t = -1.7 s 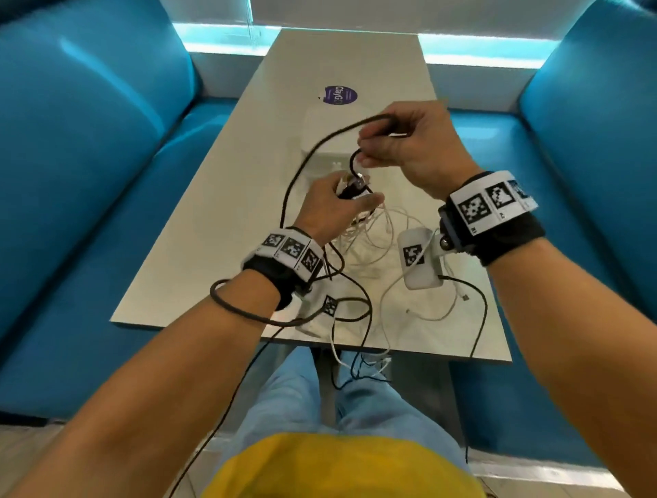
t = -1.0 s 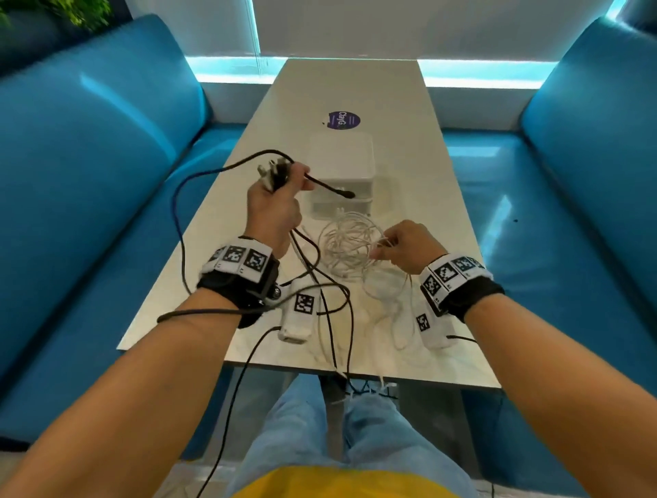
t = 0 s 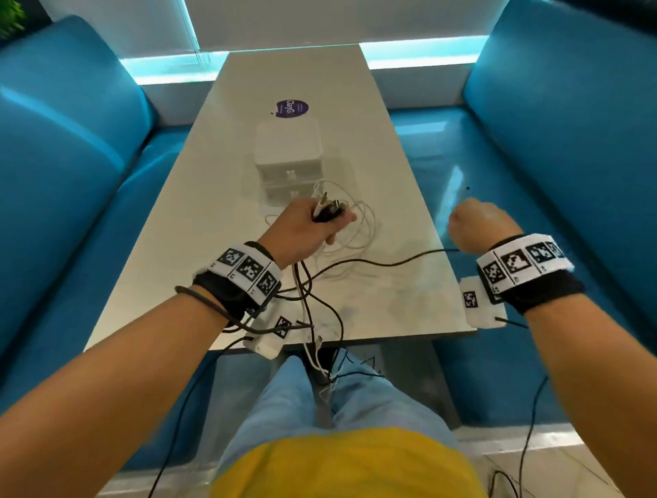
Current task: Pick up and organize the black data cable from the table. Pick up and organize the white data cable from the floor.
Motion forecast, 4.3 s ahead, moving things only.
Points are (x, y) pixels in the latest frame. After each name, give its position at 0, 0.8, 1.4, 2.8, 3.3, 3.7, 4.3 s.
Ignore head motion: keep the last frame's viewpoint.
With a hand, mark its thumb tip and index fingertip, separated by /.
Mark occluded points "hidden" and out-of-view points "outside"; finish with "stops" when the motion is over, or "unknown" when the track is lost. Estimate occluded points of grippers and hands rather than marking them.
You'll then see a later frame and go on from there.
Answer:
bundle of black and white cables: (324, 214) (320, 271) (317, 313) (488, 260) (532, 288) (506, 285) (519, 305)
black data cable: (375, 263) (316, 252) (260, 242) hidden hidden hidden hidden
right hand: (455, 224)/(457, 232) (270, 219)/(267, 205) (299, 220)/(292, 204) (479, 383)/(507, 411) (518, 435)/(496, 394) (476, 303)/(466, 294) (524, 391)/(520, 384)

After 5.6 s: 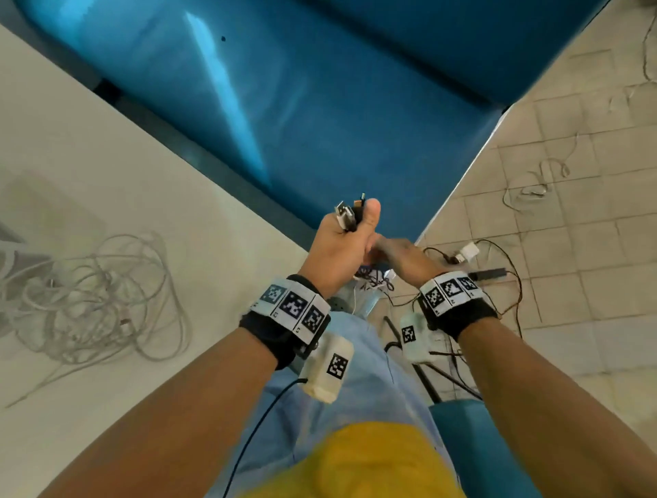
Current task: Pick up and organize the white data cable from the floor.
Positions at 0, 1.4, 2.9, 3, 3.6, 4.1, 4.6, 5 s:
bundle of black and white cables: (349, 221) (320, 274) (324, 286) (327, 285) (334, 291) (367, 289) (315, 239) (169, 253)
thin white data cable: hidden (348, 269) hidden (346, 276) (350, 284) (386, 270) (350, 262) hidden
left hand: (373, 199)/(364, 240) (334, 266)/(328, 286) (334, 278)/(330, 294) (338, 277)/(333, 295) (342, 277)/(339, 302) (382, 278)/(386, 296) (338, 211)/(337, 256) (209, 223)/(212, 261)
right hand: (369, 236)/(358, 262) (368, 284)/(364, 289) (351, 292)/(345, 290) (352, 289)/(347, 286) (356, 293)/(355, 291) (386, 300)/(386, 298) (352, 246)/(344, 235) (157, 206)/(141, 215)

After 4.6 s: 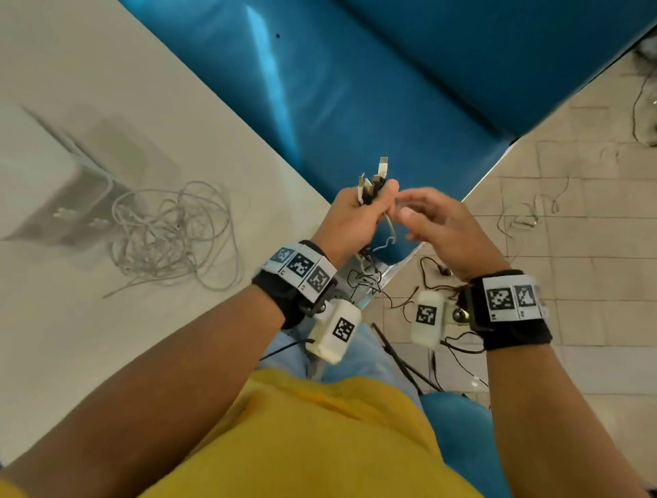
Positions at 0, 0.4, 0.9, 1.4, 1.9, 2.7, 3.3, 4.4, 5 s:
bundle of black and white cables: (372, 200) (276, 187) (201, 230) (205, 275) (306, 264) (350, 257) (349, 285) (335, 245) (333, 296)
left hand: (392, 182)/(387, 215) (306, 171)/(306, 198) (226, 206)/(222, 222) (175, 216)/(212, 241) (274, 203)/(309, 280) (370, 219)/(375, 224) (346, 233)/(354, 228) (363, 206)/(347, 250) (335, 251)/(337, 258)
right hand: (396, 211)/(391, 202) (278, 150)/(266, 155) (182, 209)/(173, 205) (167, 254)/(167, 263) (348, 291)/(352, 274) (360, 203)/(347, 202) (314, 210)/(302, 219) (365, 269)/(387, 266) (258, 245)/(271, 251)

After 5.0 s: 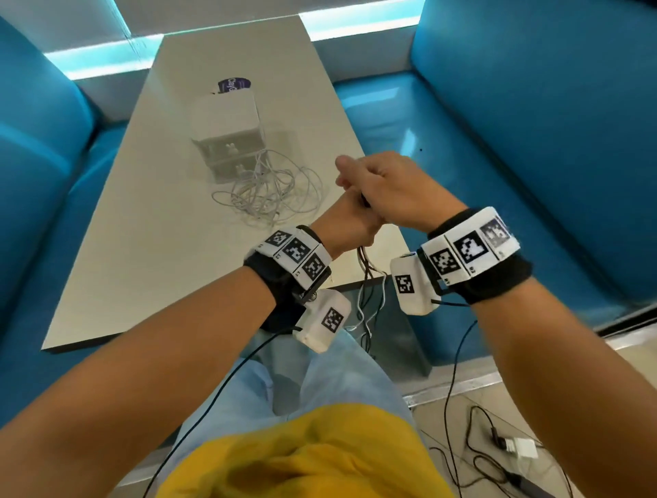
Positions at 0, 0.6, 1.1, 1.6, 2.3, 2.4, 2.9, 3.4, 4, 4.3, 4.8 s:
bundle of black and white cables: (365, 252) (259, 248) (211, 259) (232, 246) (238, 223) (229, 223) (182, 214) (190, 202) (182, 203) (201, 205) (228, 203)
tangle of white cables: (269, 191) (263, 187) (273, 188) (275, 186) (261, 205) (261, 205) (273, 182) (229, 184) (229, 184) (245, 190) (245, 191)
left hand: (387, 217)/(385, 215) (269, 200)/(284, 218) (223, 214)/(235, 230) (253, 214)/(254, 219) (254, 185)/(256, 191) (246, 184)/(250, 193) (164, 161)/(185, 169) (183, 154)/(201, 163) (149, 134)/(181, 164) (206, 157)/(222, 152) (252, 165)/(253, 166)
right hand: (337, 156)/(341, 189) (274, 176)/(286, 195) (274, 215)/(271, 215) (278, 221)/(286, 209) (246, 183)/(234, 167) (248, 195)/(233, 161) (302, 209)/(293, 198) (224, 199)/(239, 189) (277, 222)/(294, 226) (291, 180)/(280, 186) (245, 130)/(227, 126)

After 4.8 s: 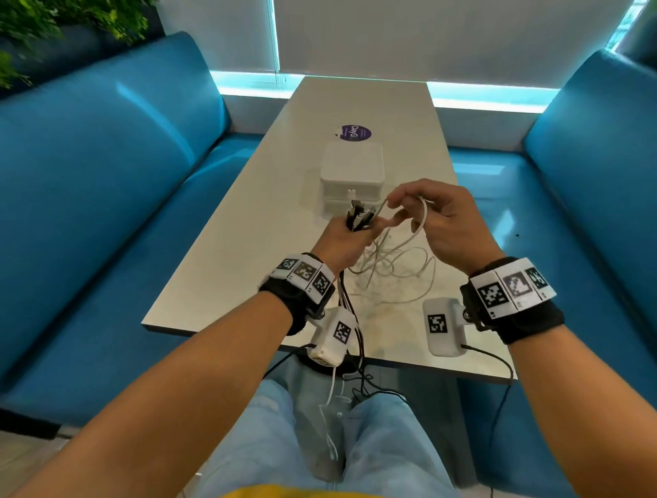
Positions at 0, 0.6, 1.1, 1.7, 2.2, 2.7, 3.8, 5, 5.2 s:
bundle of black and white cables: (349, 252) (313, 226) (341, 242) (316, 237) (327, 238) (369, 224) (307, 237) (292, 240) (288, 242)
tangle of white cables: (392, 259) (383, 248) (381, 251) (354, 266) (357, 258) (382, 279) (355, 252) (346, 247) (346, 247)
white data cable: (422, 216) (366, 202) (404, 201) (301, 232) (313, 237) (372, 219) (350, 301) (347, 348) (346, 345)
left hand: (383, 224)/(386, 226) (332, 177)/(342, 167) (379, 215)/(378, 214) (339, 192)/(349, 199) (362, 201)/(367, 191) (390, 219)/(383, 227) (327, 195)/(340, 186) (308, 189)/(321, 185) (305, 190)/(318, 187)
right hand: (400, 198)/(388, 191) (410, 243)/(409, 222) (378, 197)/(376, 193) (388, 266)/(393, 269) (363, 208)/(363, 221) (389, 193)/(377, 187) (375, 281)/(375, 263) (343, 335)/(361, 320) (332, 345)/(350, 317)

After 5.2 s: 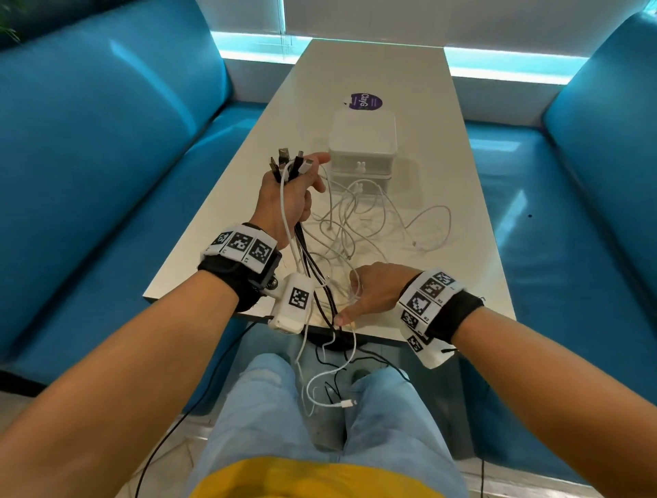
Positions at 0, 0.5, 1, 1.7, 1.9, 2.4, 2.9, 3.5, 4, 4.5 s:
bundle of black and white cables: (294, 216) (286, 215) (309, 211) (294, 214) (317, 210) (363, 220) (482, 270) (617, 334) (581, 325) (619, 362)
tangle of white cables: (355, 222) (355, 216) (361, 214) (404, 240) stops
white data cable: (352, 323) (380, 206) (355, 213) (478, 189) (484, 196) (508, 219) (600, 360) (576, 458) (586, 439) (604, 469)
left hand: (313, 159)/(327, 156) (306, 159)/(321, 157) (338, 163)/(353, 159) (309, 184)/(316, 186) (342, 174)/(334, 144) (407, 194)/(411, 210) (558, 271)/(523, 276) outside outside/(633, 319) outside
right hand: (337, 323)/(356, 295) (414, 207)/(423, 205) (356, 201)/(347, 177) (443, 117)/(427, 122) (430, 127)/(414, 130) (513, 168)/(495, 152) (557, 286)/(539, 312) (546, 349)/(545, 359) (525, 417)/(539, 437) (564, 430)/(564, 352)

